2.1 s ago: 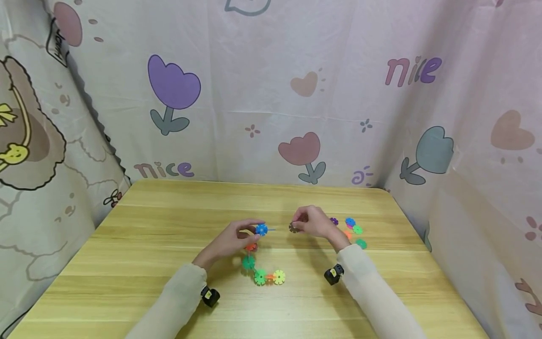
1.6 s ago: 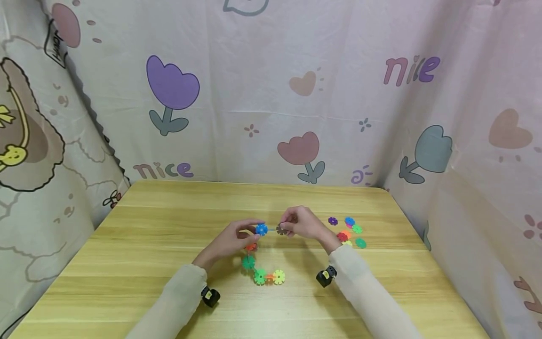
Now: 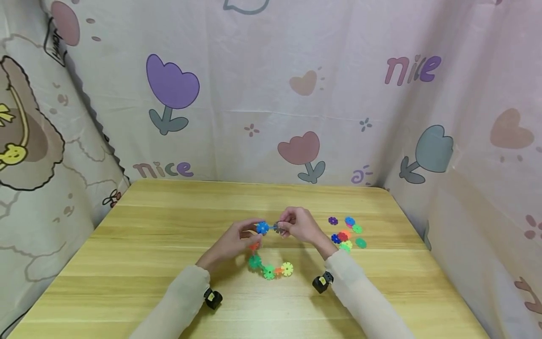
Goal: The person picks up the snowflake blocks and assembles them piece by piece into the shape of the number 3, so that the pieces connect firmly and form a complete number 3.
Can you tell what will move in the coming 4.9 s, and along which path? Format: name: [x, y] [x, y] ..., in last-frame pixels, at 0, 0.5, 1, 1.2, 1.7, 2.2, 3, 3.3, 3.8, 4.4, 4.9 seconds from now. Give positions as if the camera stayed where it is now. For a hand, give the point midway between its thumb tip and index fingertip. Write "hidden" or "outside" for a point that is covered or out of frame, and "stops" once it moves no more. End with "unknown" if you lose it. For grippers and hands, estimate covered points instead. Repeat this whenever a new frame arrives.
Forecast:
multicolored snowflake block chain: [255, 247] [247, 222] [248, 220] [249, 223] [251, 226] [252, 228] [251, 229] [252, 228] stops
brown snowflake block: [278, 228] [275, 234] [272, 242] [270, 248] [268, 254] [267, 257] [266, 258] stops
purple snowflake block: [333, 220] [333, 220] [333, 220] [333, 220] [332, 220] [331, 220] [316, 224] [300, 224] [281, 229] [277, 231] [277, 232]
left hand: [258, 231] [255, 221] [257, 227] [257, 232] [258, 239] [258, 242] [258, 243] [258, 242] [260, 243] stops
right hand: [274, 226] [273, 237] [274, 244] [285, 234] [317, 219] [325, 222] [312, 224] [296, 226] [276, 231] [272, 234] [272, 234]

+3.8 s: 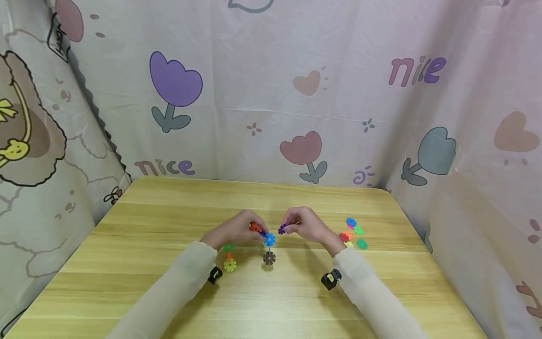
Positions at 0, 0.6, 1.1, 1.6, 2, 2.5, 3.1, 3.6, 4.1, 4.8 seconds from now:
right hand: [278, 231] [274, 234] [274, 234] [274, 235] [273, 236] [274, 236] [272, 237] [271, 240] [271, 239] [274, 231]

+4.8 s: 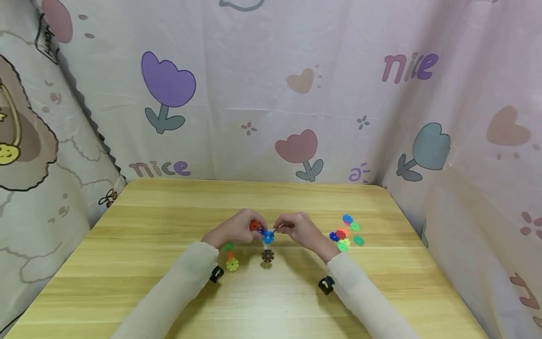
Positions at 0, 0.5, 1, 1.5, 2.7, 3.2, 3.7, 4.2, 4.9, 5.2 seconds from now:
light blue snowflake block: [347, 219] [347, 219] [346, 219] [346, 217] [319, 213] [301, 216] [288, 218] [280, 222] [275, 223] [275, 223]
right hand: [271, 230] [321, 209] [342, 217] [340, 220] [315, 212] [295, 215] [282, 218] [273, 222] [270, 223] [269, 223]

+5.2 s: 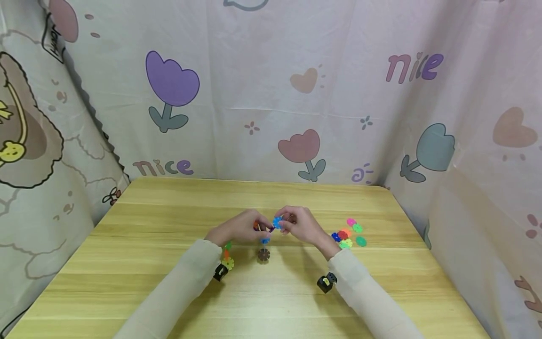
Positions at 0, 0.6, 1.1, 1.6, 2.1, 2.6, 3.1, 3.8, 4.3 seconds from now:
multicolored snowflake block chain: [256, 226] [256, 227] [256, 226] [257, 225] [251, 219] stops
brown snowflake block: [264, 254] [263, 254] [264, 253] [264, 250] [268, 242] stops
light blue snowflake block: [278, 222] [278, 223] [276, 223] [276, 222] [267, 211] [265, 205] [267, 205] stops
red snowflake block: [342, 234] [342, 234] [342, 234] [342, 234] [342, 234] [342, 234] [342, 231] [319, 215] [301, 209]
left hand: [266, 237] [266, 237] [266, 238] [266, 235] [262, 217] [262, 210] [263, 209] stops
right hand: [271, 223] [272, 223] [270, 224] [269, 222] [308, 212] [334, 235] [335, 234] [313, 216] [296, 210]

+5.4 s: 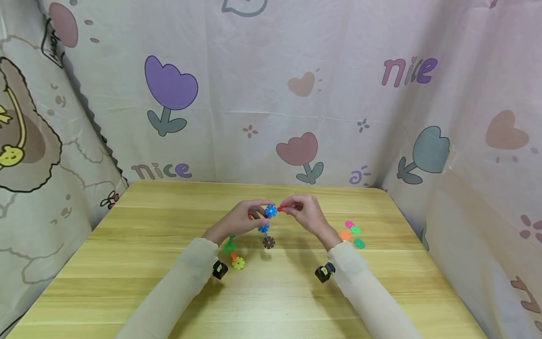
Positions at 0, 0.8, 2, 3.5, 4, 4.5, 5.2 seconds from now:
multicolored snowflake block chain: [251, 218] [252, 219] [246, 226] [243, 228] [245, 230] stops
brown snowflake block: [268, 242] [270, 244] [277, 225] [271, 231] [274, 234] stops
light blue snowflake block: [271, 211] [271, 211] [255, 204] [256, 207] [258, 210] stops
red snowflake block: [281, 208] [279, 208] [258, 192] [259, 196] [260, 198] [263, 198] [265, 200]
dark blue snowflake block: [334, 238] [334, 238] [334, 238] [319, 224] [303, 213] [290, 202] [272, 196]
left hand: [267, 215] [269, 214] [256, 197] [254, 197] [257, 200] [260, 201] [263, 202]
right hand: [276, 210] [273, 210] [309, 202] [314, 224] [298, 213] [285, 200] [267, 192]

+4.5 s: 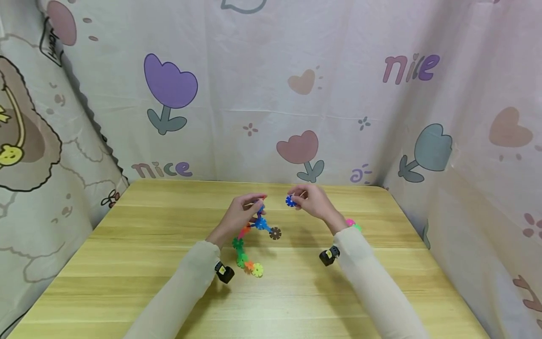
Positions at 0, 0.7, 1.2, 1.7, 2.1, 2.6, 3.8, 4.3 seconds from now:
brown snowflake block: [274, 233] [275, 234] [276, 234] [280, 231] [277, 222] [276, 222] [276, 229] [278, 229]
dark blue snowflake block: [290, 201] [272, 195] [271, 196] [271, 194] [257, 189] [254, 191] [258, 194] [260, 195]
light green snowflake block: [357, 228] [357, 228] [357, 228] [357, 228] [357, 228] [357, 228] [340, 207] [316, 195]
left hand: [260, 200] [263, 201] [262, 201] [263, 198] [252, 190] [249, 191] [252, 194] [254, 195]
right hand: [285, 199] [267, 191] [264, 192] [272, 187] [308, 191] [336, 212] [335, 206] [310, 193]

